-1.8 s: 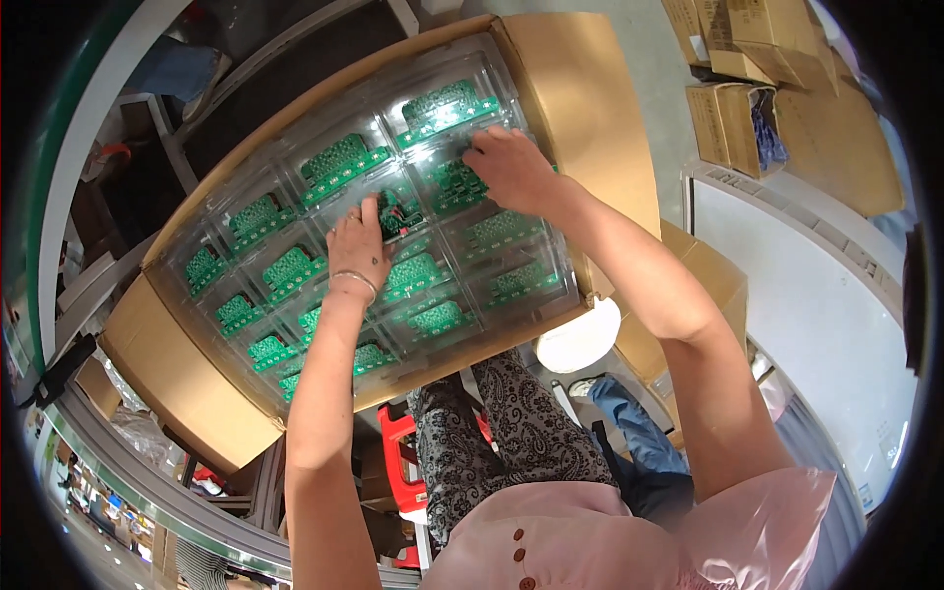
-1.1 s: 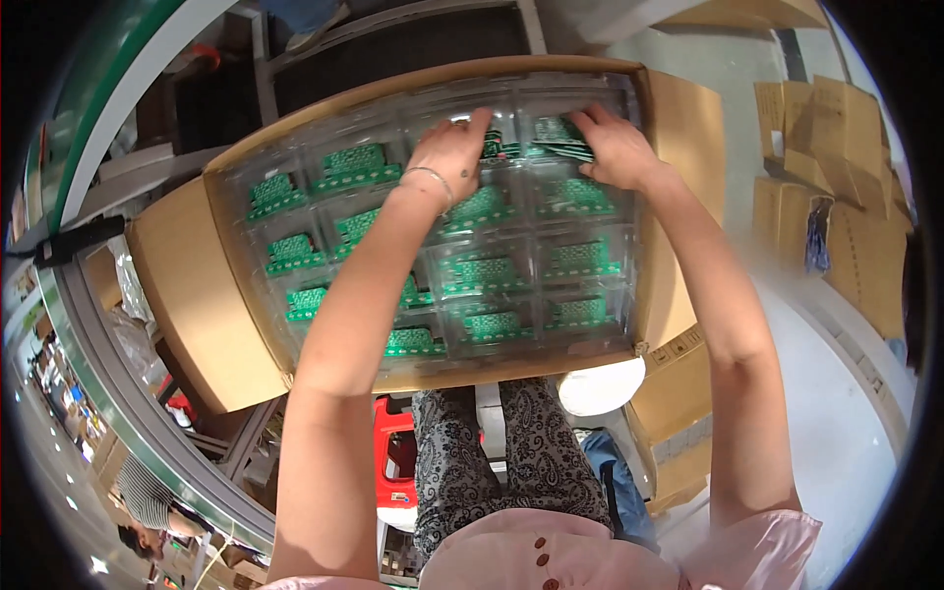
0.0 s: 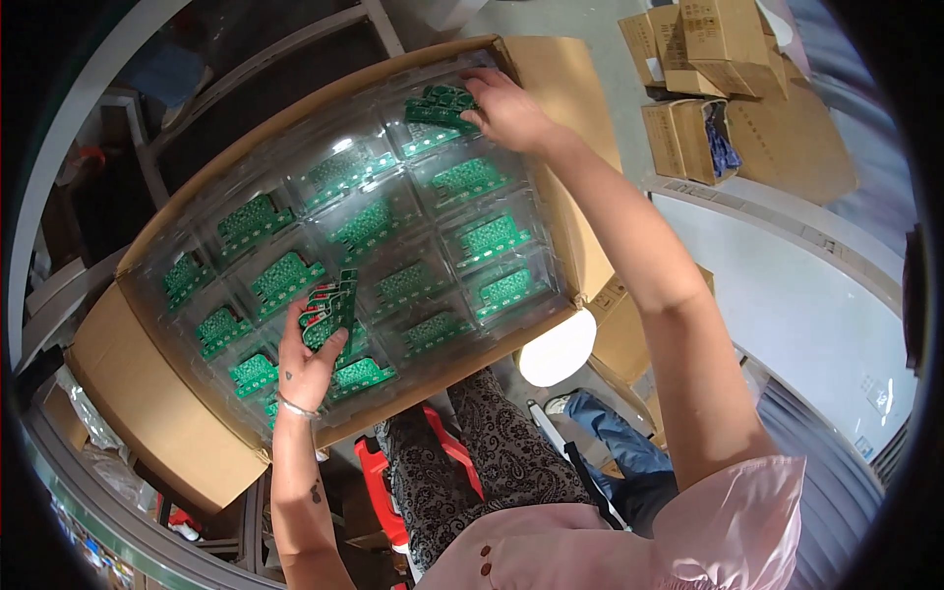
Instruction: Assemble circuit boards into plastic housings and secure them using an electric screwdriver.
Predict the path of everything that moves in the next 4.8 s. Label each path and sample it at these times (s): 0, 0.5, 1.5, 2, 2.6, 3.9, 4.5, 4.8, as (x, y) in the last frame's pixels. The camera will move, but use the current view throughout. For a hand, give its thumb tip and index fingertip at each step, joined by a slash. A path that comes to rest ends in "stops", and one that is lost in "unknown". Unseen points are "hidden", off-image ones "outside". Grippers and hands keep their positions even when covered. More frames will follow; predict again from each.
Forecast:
stack of green circuit boards: (330, 313) (232, 307) (247, 313) (255, 305) (294, 343) (506, 458) (617, 493) (610, 517)
stack of green circuit boards: (443, 108) (429, 125) (267, 299) (291, 297) (330, 337) (578, 558) (575, 585) (579, 572)
left hand: (340, 331)/(316, 298) (220, 337)/(203, 299) (227, 353)/(214, 315) (234, 351)/(218, 313) (273, 390)/(260, 354) (524, 505)/(556, 461) (632, 524)/(626, 514) (626, 546)/(622, 540)
right hand: (467, 115)/(470, 91) (445, 144)/(436, 109) (294, 295)/(273, 268) (320, 294)/(303, 273) (356, 333)/(341, 321) (574, 564)/(572, 544) (569, 586)/(572, 589) (568, 581)/(576, 583)

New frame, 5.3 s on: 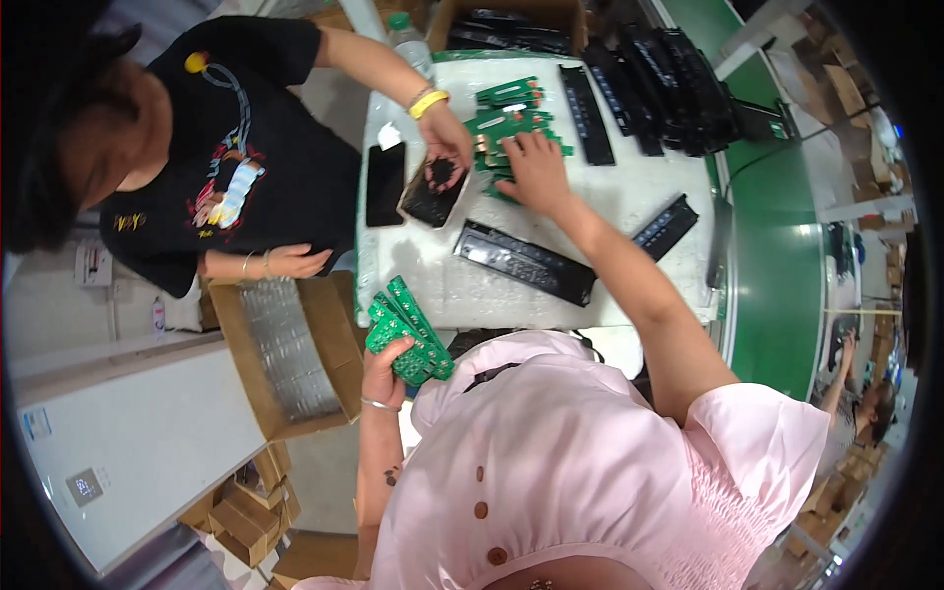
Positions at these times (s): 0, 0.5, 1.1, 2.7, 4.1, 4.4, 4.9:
stack of green circuit boards: (407, 333) (530, 169) (532, 178) (523, 201) stops
black plastic housing: (524, 263) (524, 263) (524, 263) (524, 263) (643, 284) (637, 290) (643, 294)
black plastic housing: (664, 230) (664, 230) (664, 230) (664, 230) (651, 208) (623, 256) (639, 258)
left hand: (412, 339)/(405, 316) (536, 202)/(559, 181) (558, 246)/(559, 202) (768, 379)/(805, 331) (608, 289)/(601, 238) (607, 312)/(611, 259) (613, 321)/(605, 279)
right hand: (506, 180)/(510, 140) (629, 304)/(644, 280) (609, 308)/(620, 285) (769, 219)/(802, 187) (668, 196)/(667, 198) (635, 239)/(633, 236) (552, 122)/(550, 119)

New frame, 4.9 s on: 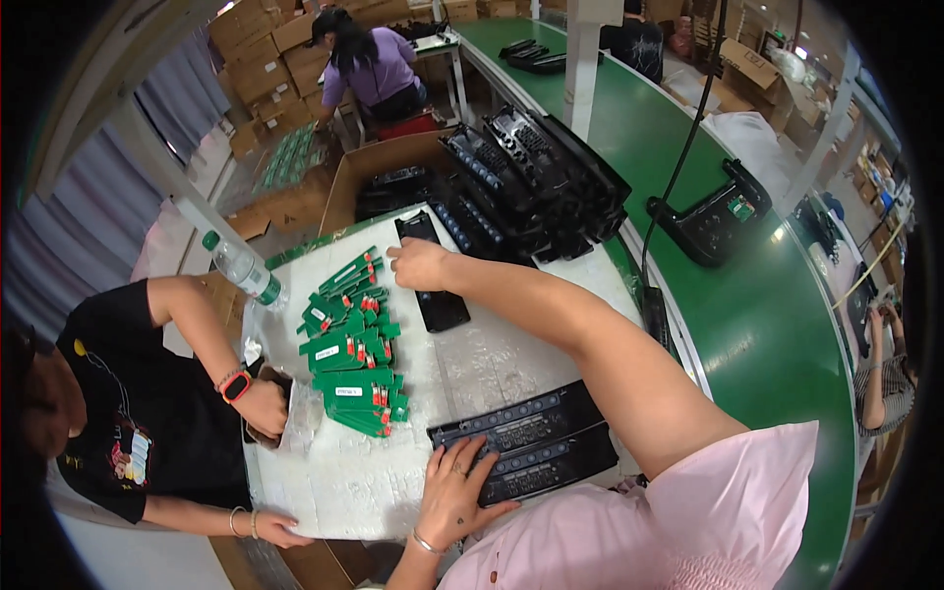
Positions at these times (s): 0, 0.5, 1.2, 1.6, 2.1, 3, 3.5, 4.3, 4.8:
black plastic housing: (540, 469) (540, 469) (540, 469) (540, 469) (540, 469) (540, 469) (518, 472) stops
black plastic housing: (432, 273) (486, 333) (518, 378) (518, 378) (518, 378) (518, 378) (503, 389) stops
black plastic housing: hidden hidden (473, 165) (471, 172) (499, 230) (499, 343) (479, 338) stops
left hand: (516, 502)/(494, 455) (435, 449)/(417, 429) (465, 159)/(458, 184) (473, 167)/(454, 172) (449, 221)/(445, 220) (434, 386)/(411, 345) (435, 442)/(417, 398) (380, 450)/(373, 441) (387, 446)/(378, 436)
right hand: (413, 279)/(414, 277) (465, 344)/(466, 336) (498, 173)/(508, 148) (537, 137)/(552, 121) (591, 161)/(590, 141) (569, 304)/(559, 285) (600, 373)/(594, 344) (374, 409)/(362, 373) (371, 410)/(367, 377)

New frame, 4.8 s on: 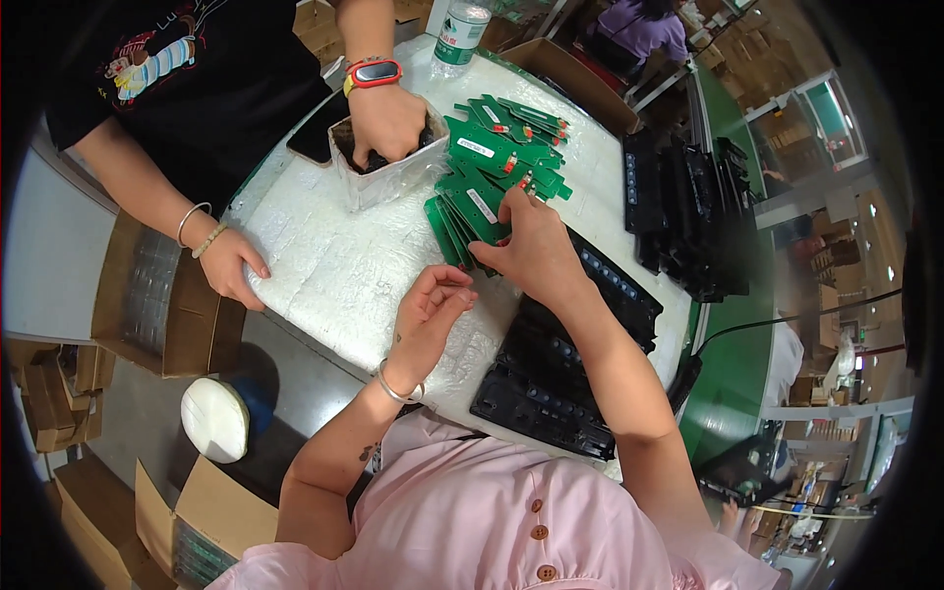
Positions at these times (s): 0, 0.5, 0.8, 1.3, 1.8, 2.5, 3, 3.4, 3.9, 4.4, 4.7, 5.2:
green circuit board: hidden hidden (491, 225) (639, 240) (601, 281) (601, 282) (612, 282) stops
green circuit board: hidden hidden hidden (519, 254) (536, 267) (521, 267) (560, 289) (607, 299) (588, 325) (588, 326) (603, 325) (603, 325)
green circuit board: hidden hidden hidden hidden hidden hidden hidden (521, 308) (502, 318) (496, 315) (535, 330) (599, 364)
left hand: (468, 293)/(466, 277) (458, 285)/(462, 271) (485, 212)/(520, 201) (548, 275)/(553, 226) (559, 279)/(562, 245) (543, 288)/(544, 246) (574, 319)/(575, 260) (554, 324)/(555, 283) (542, 332)/(535, 288) (539, 325)/(533, 287) (585, 345)/(569, 289) (503, 307)/(495, 266)
right hand: (483, 248)/(512, 219) (505, 233)/(534, 220) (513, 284)/(537, 255) (655, 285)/(671, 254) (618, 311)/(628, 292) (630, 313)/(633, 300) (587, 338)/(605, 305) (623, 344)/(642, 316) (607, 362)/(619, 333) (615, 359)/(623, 342) (589, 385)/(612, 351) (622, 399)/(634, 372)

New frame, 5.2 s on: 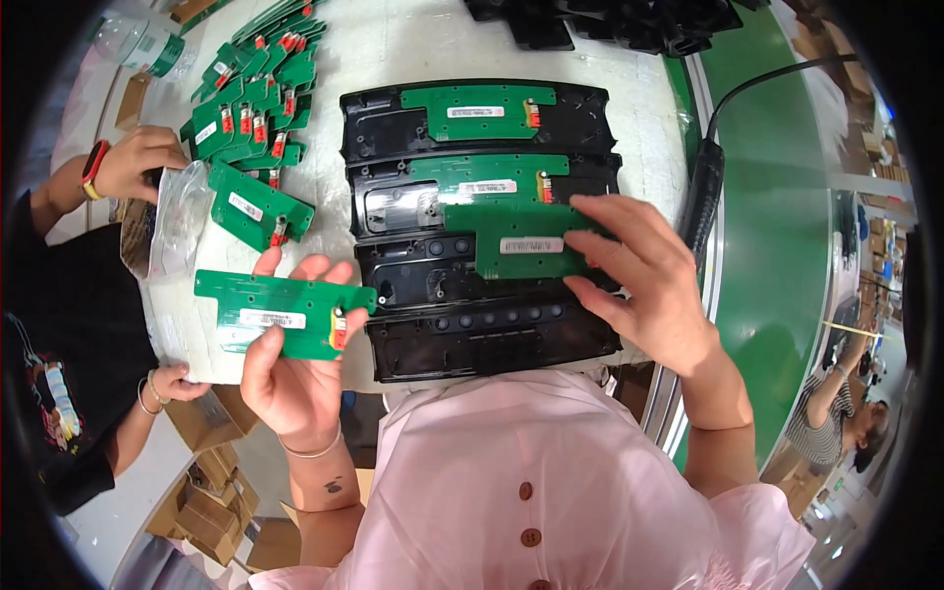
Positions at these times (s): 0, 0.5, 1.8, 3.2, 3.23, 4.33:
green circuit board: (528, 243) (493, 265) stops
green circuit board: (277, 316) hidden (518, 316) (575, 301) (576, 302) (541, 310)
right hand: (588, 284)/(585, 241) (557, 298)/(551, 267) (564, 357)/(551, 322) (606, 350)/(615, 312) (607, 350)/(615, 312) (573, 355)/(564, 324)

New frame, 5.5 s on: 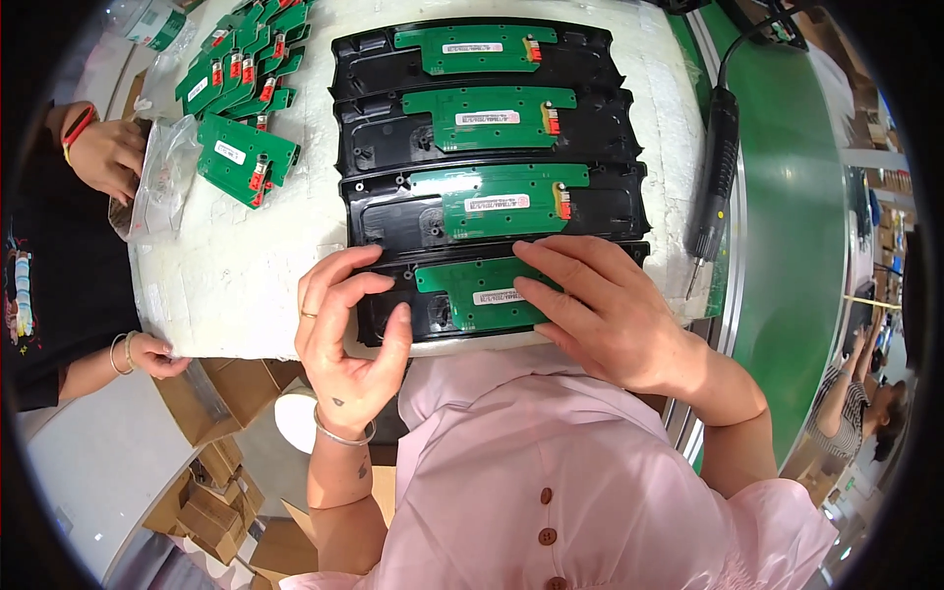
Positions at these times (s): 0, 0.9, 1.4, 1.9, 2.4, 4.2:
left hand: (399, 308)/(385, 284) (451, 328)/(433, 300) (124, 167)/(123, 164) (230, 303)/(226, 282) (146, 179)/(144, 174) (512, 78)/(530, 83)
right hand: (558, 321)/(538, 281) (577, 312)/(566, 282) (707, 142)/(742, 112) (698, 141)/(725, 125) (712, 147)/(723, 137) unknown

